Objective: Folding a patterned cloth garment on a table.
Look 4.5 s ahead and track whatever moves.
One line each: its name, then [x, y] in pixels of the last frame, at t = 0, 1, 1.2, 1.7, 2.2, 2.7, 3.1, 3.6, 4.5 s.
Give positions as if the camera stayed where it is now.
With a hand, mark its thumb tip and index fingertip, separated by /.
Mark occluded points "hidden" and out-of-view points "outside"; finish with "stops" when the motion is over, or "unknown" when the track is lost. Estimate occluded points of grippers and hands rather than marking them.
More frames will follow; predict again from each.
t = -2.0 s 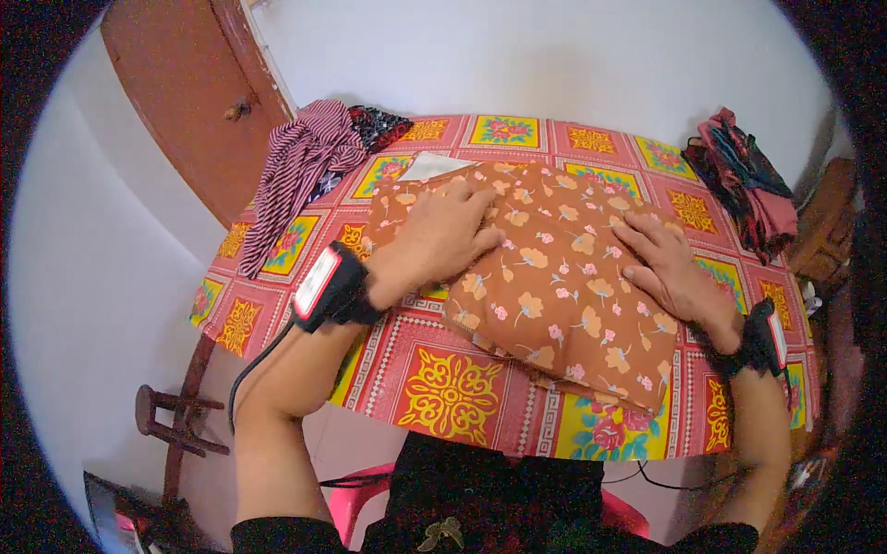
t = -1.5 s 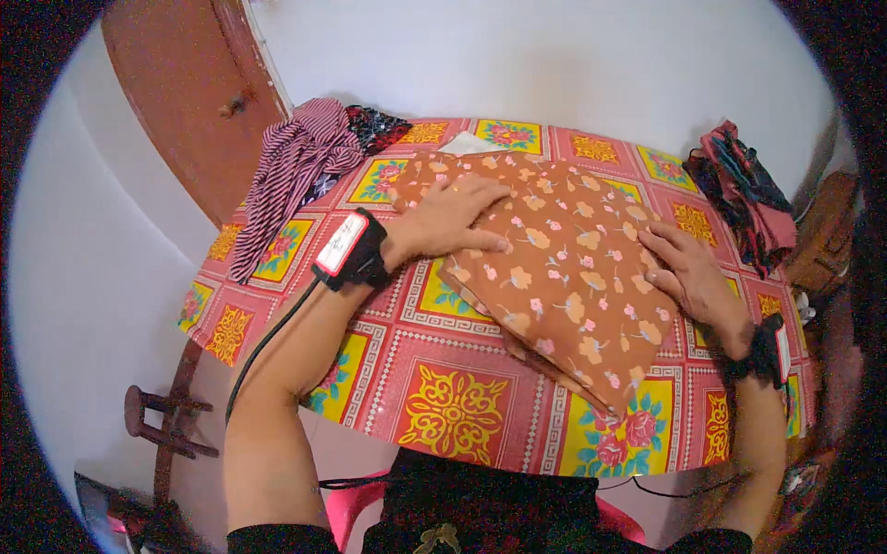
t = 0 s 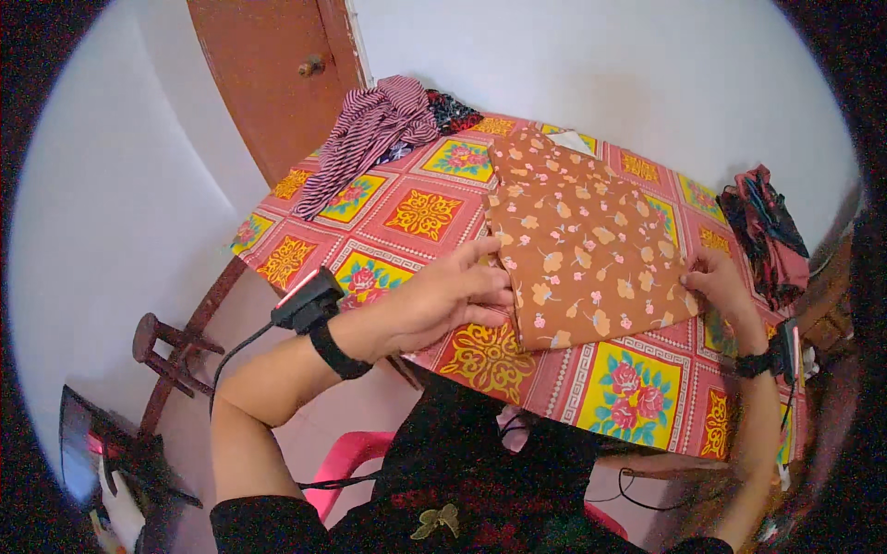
brown floral shirt: [585, 242] [586, 242] [582, 240] [590, 249] [591, 251] [587, 244] [599, 229] [595, 247] [592, 256]
left hand: [504, 275]/[509, 250] [507, 239]/[506, 207] [521, 192]/[511, 164] [553, 210]/[542, 185] [560, 207]/[558, 196] [575, 212]/[580, 196] [608, 285]/[625, 270] [554, 308]/[565, 284] [551, 273]/[558, 253]
right hand: [683, 280]/[687, 275] [686, 271]/[687, 269] [682, 274]/[683, 269] [681, 282]/[681, 270] [693, 273]/[698, 229] [685, 270]/[700, 215] [679, 279]/[686, 216] [681, 295]/[668, 260] [660, 282]/[660, 246]

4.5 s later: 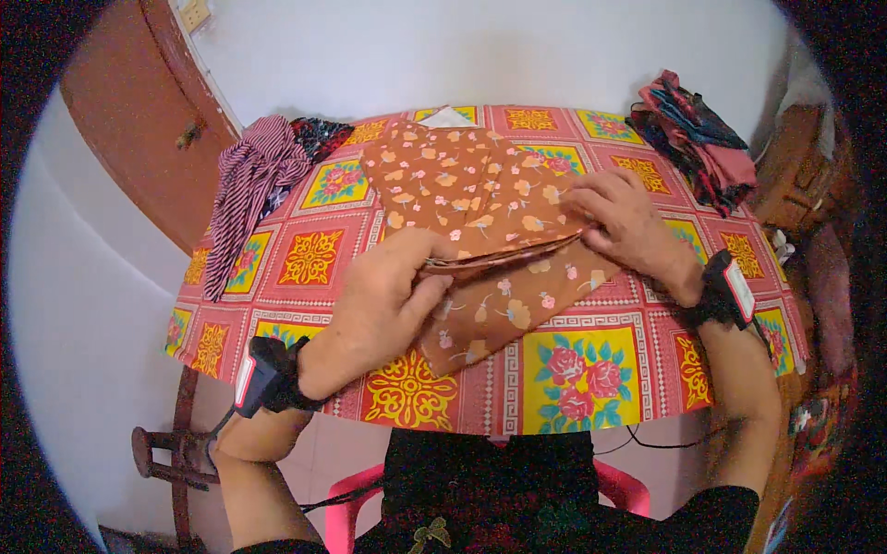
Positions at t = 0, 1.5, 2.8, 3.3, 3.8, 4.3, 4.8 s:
brown floral shirt: [492, 242] [466, 233] [503, 269] [524, 269] [522, 261] [494, 253] [493, 246]
left hand: [444, 284]/[444, 261] [472, 327]/[465, 268] [460, 321]/[463, 293] [532, 246]/[531, 213] [520, 221]/[541, 200] [365, 204]/[387, 171] [354, 197]/[342, 201]
right hand: [584, 237]/[572, 200] [579, 252]/[552, 197] [536, 295]/[513, 244] [503, 375]/[474, 344] [503, 371]/[475, 342] [506, 368]/[480, 338] [515, 365]/[485, 332]

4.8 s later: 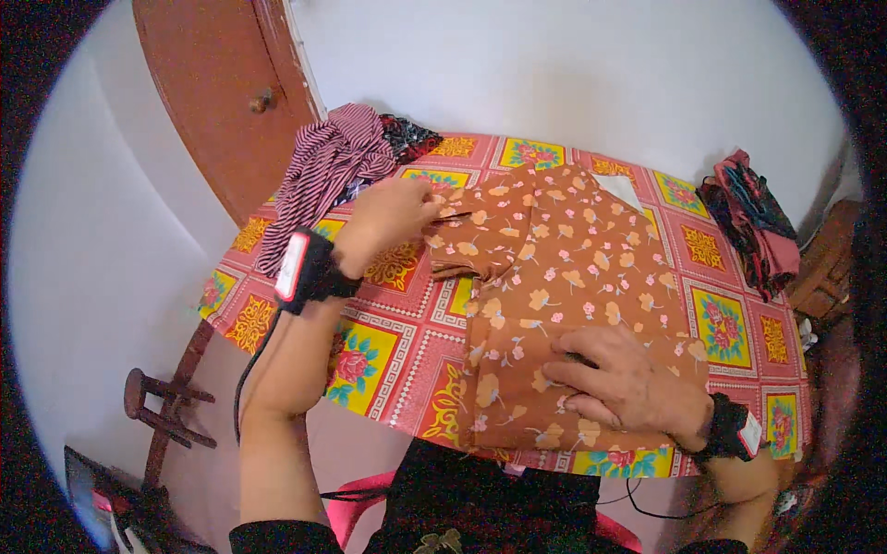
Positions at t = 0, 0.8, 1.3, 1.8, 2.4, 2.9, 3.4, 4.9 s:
brown floral shirt: [575, 294] [571, 294] [575, 296] [569, 295] [574, 296] [572, 310] [581, 316] [613, 229]
left hand: [438, 209]/[422, 209] [451, 201]/[438, 196] [501, 252]/[505, 230] [442, 219]/[440, 188] [421, 191]/[423, 179] [475, 455]/[525, 385] [475, 454]/[524, 378] [542, 176]/[561, 183]
right hand: [570, 409]/[552, 374] [574, 408]/[556, 376] [576, 410]/[556, 380] [577, 405]/[559, 377] [579, 404]/[562, 373] [622, 413]/[611, 350] [669, 430]/[673, 390] [714, 170]/[700, 166]

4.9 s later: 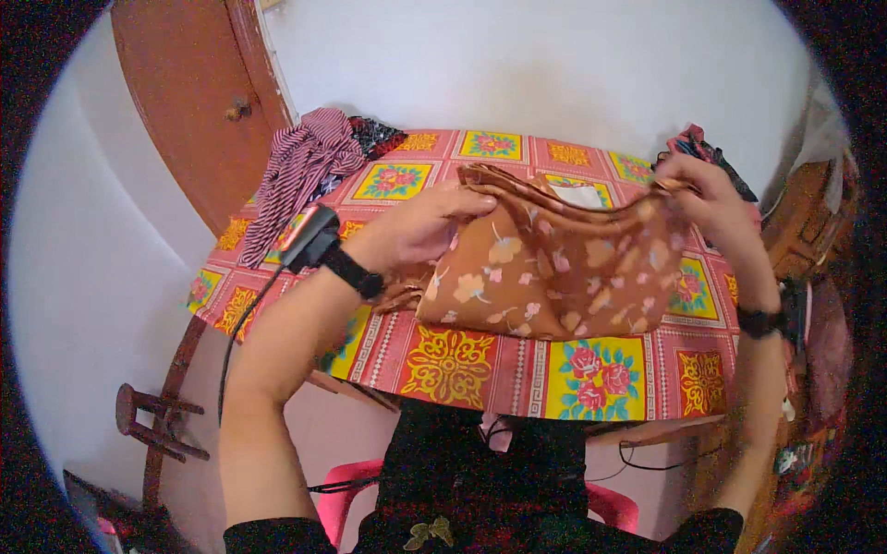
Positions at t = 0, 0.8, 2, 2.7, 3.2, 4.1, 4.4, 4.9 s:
brown floral shirt: [554, 263] [521, 251] [502, 246] stops
left hand: [494, 211]/[514, 212] [456, 206]/[462, 201] [474, 234]/[462, 199] [493, 277]/[496, 227] [445, 224]/[444, 197] [461, 228]/[457, 191] [460, 219]/[450, 183] [456, 222]/[435, 199]
right hand: [671, 197]/[657, 191] [580, 190]/[587, 170] [574, 214]/[573, 187] [536, 244]/[530, 203] [591, 199]/[590, 182] [564, 218]/[561, 191] [577, 205]/[575, 178] [583, 197]/[582, 179]

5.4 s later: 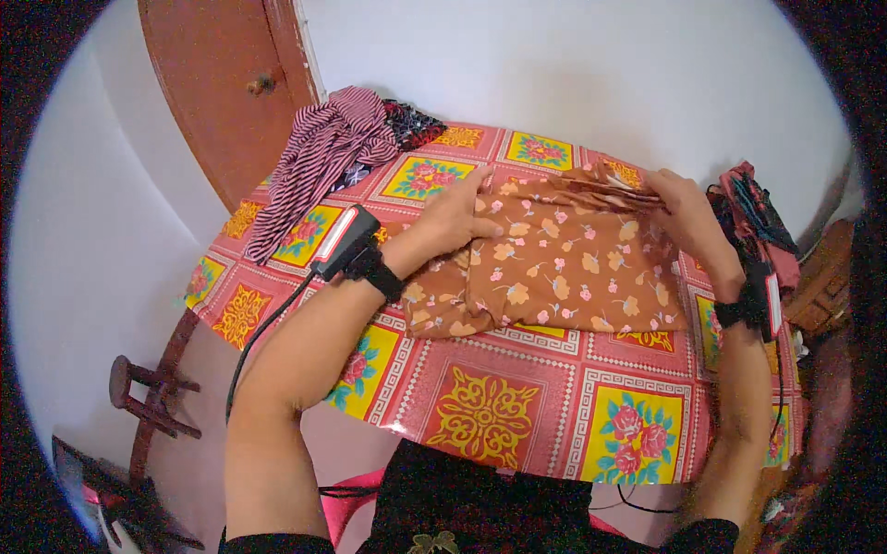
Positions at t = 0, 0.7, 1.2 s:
brown floral shirt: [554, 259] [594, 270] [603, 342]
left hand: [498, 233]/[484, 171] [559, 277]/[563, 258] [581, 352]/[620, 300]
right hand: [657, 211]/[646, 185] [699, 271]/[697, 249] [707, 319]/[706, 306]

